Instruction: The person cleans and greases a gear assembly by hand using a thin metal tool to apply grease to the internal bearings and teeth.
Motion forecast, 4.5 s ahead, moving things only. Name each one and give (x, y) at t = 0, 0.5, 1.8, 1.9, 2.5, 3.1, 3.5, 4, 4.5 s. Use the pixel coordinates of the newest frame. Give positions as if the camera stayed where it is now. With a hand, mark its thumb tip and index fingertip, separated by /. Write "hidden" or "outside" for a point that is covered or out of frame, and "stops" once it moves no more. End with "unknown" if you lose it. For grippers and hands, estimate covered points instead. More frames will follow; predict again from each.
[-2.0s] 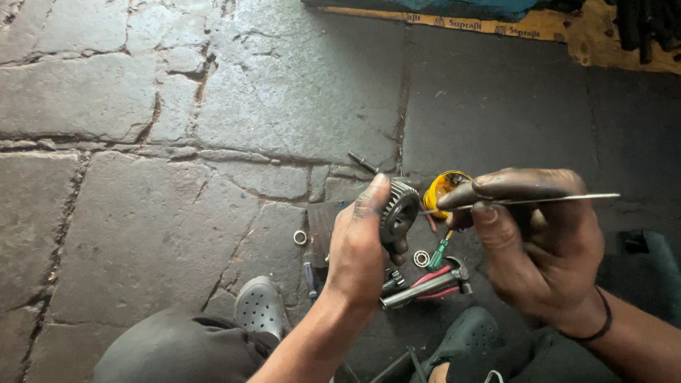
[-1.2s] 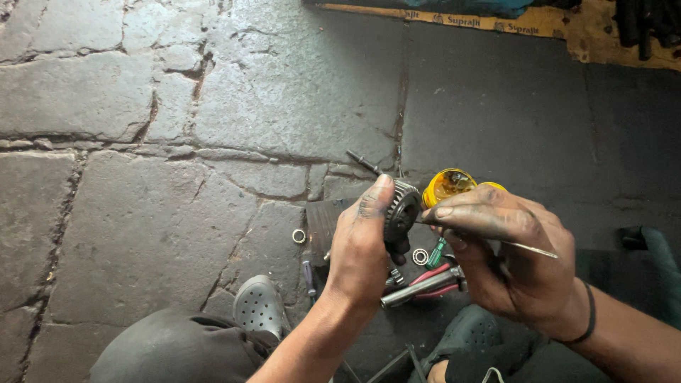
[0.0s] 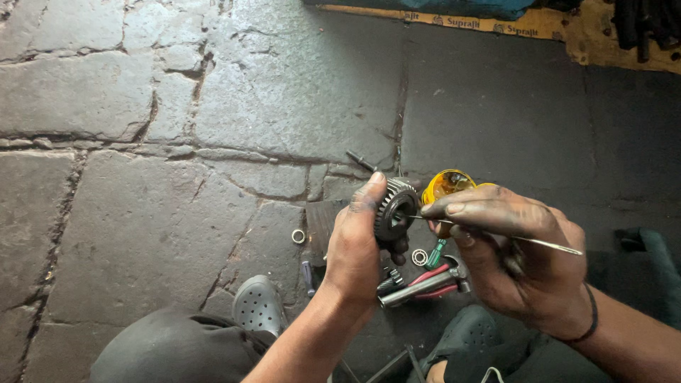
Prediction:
steel helical gear with bearing: (396, 210) (395, 209) (342, 182) (341, 182) (359, 188) (396, 211) (388, 217) (402, 221) (396, 207)
long thin metal needle tool: (493, 233) (483, 232) (484, 202) (484, 201) (535, 210) (510, 244) (525, 237) (517, 265) (517, 216)
left hand: (371, 178)/(410, 212) (371, 179)/(411, 208) (302, 156)/(371, 156) (299, 157)/(369, 155) (324, 160)/(380, 159) (386, 191)/(420, 183) (361, 178)/(430, 188) (383, 189)/(435, 198) (370, 176)/(411, 202)
right hand: (457, 230)/(462, 206) (444, 231)/(448, 211) (461, 206)/(463, 182) (461, 205)/(463, 181) (506, 213)/(523, 180) (460, 234)/(470, 211) (497, 232)/(499, 203) (452, 250)/(472, 227) (484, 219)/(498, 190)

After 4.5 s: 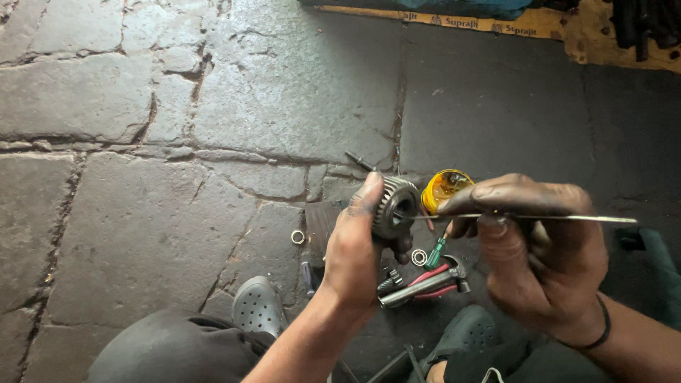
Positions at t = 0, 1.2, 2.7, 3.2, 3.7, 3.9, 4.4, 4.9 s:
long thin metal needle tool: (517, 217) (485, 214) (480, 211) (475, 210) (475, 209) (478, 209) (478, 218) (477, 218)
left hand: (369, 177)/(411, 203) (364, 177)/(410, 218) (355, 182)/(414, 216) (357, 181)/(418, 218) (357, 181)/(415, 219) (359, 182)/(416, 217) (360, 184)/(408, 216) (361, 185)/(413, 218)
right hand: (484, 221)/(498, 191) (454, 220)/(453, 196) (455, 215)/(454, 194) (451, 217)/(444, 193) (450, 218)/(443, 192) (452, 217)/(447, 194) (449, 226)/(448, 199) (449, 225)/(447, 199)

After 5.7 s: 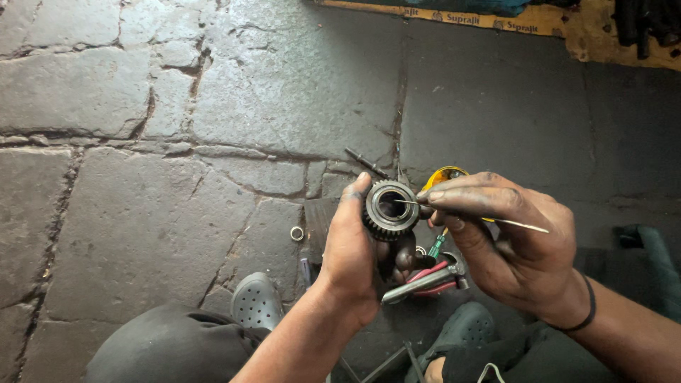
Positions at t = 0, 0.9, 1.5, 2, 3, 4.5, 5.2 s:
left hand: (359, 178)/(408, 210) (356, 179)/(406, 212) (352, 180)/(406, 209) (355, 179)/(409, 211) (367, 179)/(410, 215) (369, 181)/(416, 219) (374, 186)/(412, 221)
right hand: (442, 220)/(441, 197) (443, 219)/(442, 196) (442, 220)/(440, 198) (441, 224)/(437, 200) (454, 213)/(448, 186) (447, 209)/(440, 185) (450, 216)/(441, 188)

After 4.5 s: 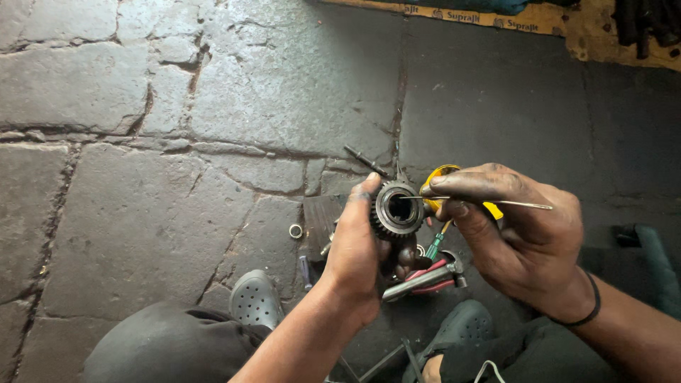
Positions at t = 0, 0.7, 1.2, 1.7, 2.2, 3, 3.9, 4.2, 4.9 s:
steel helical gear with bearing: (397, 210) (401, 214) (391, 206) (345, 177) (341, 176) (349, 186) (304, 183) (296, 181) (317, 179)
long thin metal needle tool: (476, 201) (475, 207) (501, 170) (481, 153) (473, 157) (467, 160) hidden hidden hidden
left hand: (369, 178)/(416, 217) (374, 184)/(411, 219) (367, 176)/(402, 208) (307, 154)/(370, 167) (301, 155)/(370, 164) (312, 162)/(373, 175) (256, 160)/(336, 163) (246, 158)/(330, 164) (275, 155)/(349, 164)
right hand: (448, 207)/(441, 182) (451, 214)/(442, 186) (487, 170)/(476, 151) (481, 145)/(466, 143) (469, 152)/(457, 146) (461, 154)/(447, 151) (403, 215)/(404, 208) (393, 239)/(386, 227) (429, 197)/(443, 184)

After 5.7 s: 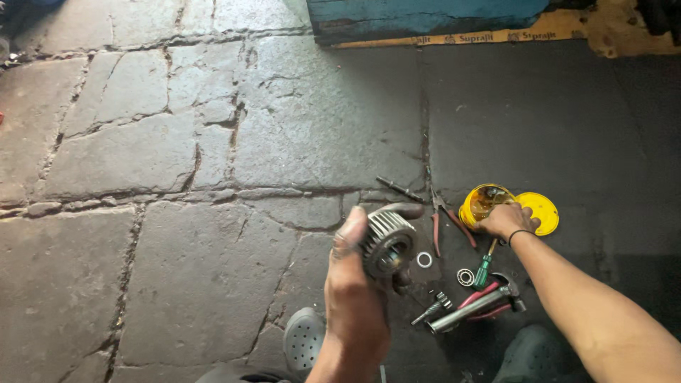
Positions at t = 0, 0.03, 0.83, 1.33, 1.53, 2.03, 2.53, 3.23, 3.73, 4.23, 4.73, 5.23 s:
steel helical gear with bearing: (387, 245) (390, 246) (378, 251) (381, 248) (380, 247) (389, 233) (427, 242) (433, 250) (427, 250) (412, 243) (388, 247) (394, 245)
left hand: (351, 218)/(397, 215) (353, 218)/(398, 215) (343, 219)/(401, 219) (343, 216)/(404, 220) (342, 214)/(402, 216) (354, 204)/(399, 218) (397, 210)/(445, 231) (401, 220)/(448, 228) (396, 222)/(442, 224) (381, 215)/(423, 218) (350, 225)/(394, 221) (358, 219)/(407, 216)
right hand: (475, 225)/(497, 214) (476, 225)/(497, 214) (505, 205)/(502, 203) (524, 185)/(489, 198) (528, 187)/(485, 186) (510, 125)/(474, 160) (474, 315)/(465, 258) (465, 303)/(456, 271) (461, 314)/(436, 260) (481, 277)/(486, 243) (517, 180)/(490, 200) (521, 187)/(491, 183)

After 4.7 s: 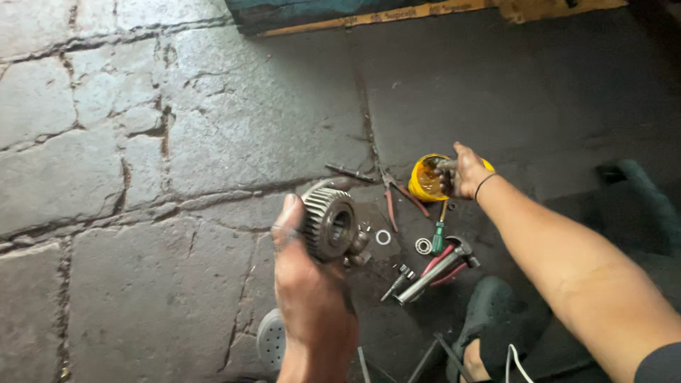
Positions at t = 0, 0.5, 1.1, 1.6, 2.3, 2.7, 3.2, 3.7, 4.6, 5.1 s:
steel helical gear with bearing: (329, 223) (336, 221) (337, 208) (356, 210) (359, 214) (354, 210) (349, 205) (355, 208) (338, 208) (314, 217)
left hand: (286, 207)/(333, 197) (295, 200)/(347, 190) (295, 189)/(343, 177) (318, 190)/(359, 178) (322, 193)/(366, 182) (320, 189)/(359, 191) (311, 185)/(352, 193) (319, 183)/(356, 202) (286, 189)/(335, 176) (259, 192)/(318, 177)
right hand: (458, 143)/(437, 166) (464, 149)/(436, 149) (424, 137)/(394, 153) (404, 255)/(377, 217) (410, 259)/(392, 222) (417, 247)/(362, 220) (405, 268)/(362, 212) (398, 259)/(365, 216) (406, 250)/(411, 235) (395, 237)/(394, 219)

